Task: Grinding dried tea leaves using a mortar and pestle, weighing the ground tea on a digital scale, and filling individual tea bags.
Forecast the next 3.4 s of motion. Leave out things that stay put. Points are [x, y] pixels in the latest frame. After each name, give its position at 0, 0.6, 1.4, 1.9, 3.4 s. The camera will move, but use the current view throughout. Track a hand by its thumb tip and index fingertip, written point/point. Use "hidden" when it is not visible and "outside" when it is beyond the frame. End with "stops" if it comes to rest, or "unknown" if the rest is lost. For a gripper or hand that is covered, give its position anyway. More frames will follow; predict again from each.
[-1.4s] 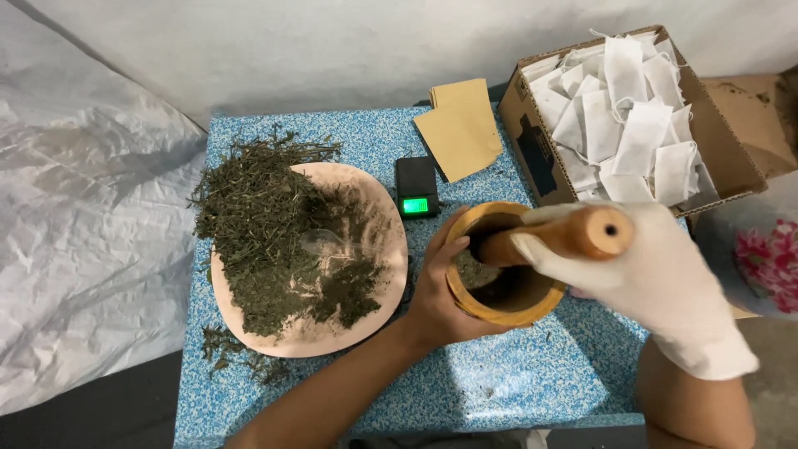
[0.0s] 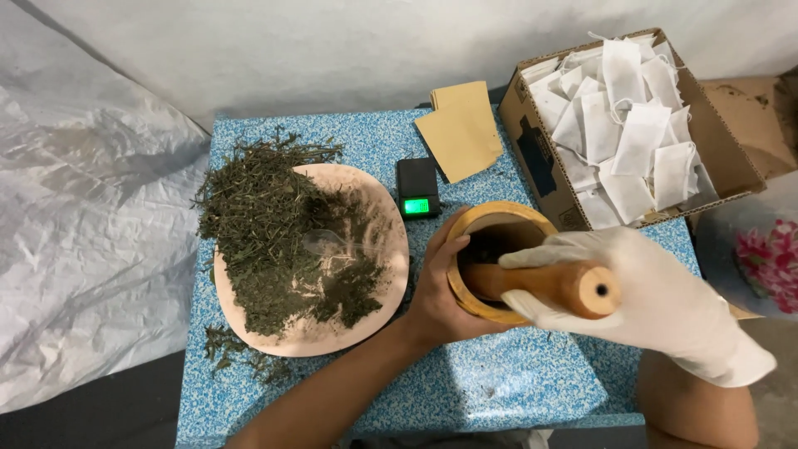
wooden pestle: [546, 284] [551, 277] [562, 254] [565, 275] [563, 270]
right hand: [512, 310]/[517, 283] [521, 306]/[521, 272] [534, 287]/[532, 252] [533, 305]/[525, 267] [529, 295]/[552, 292]

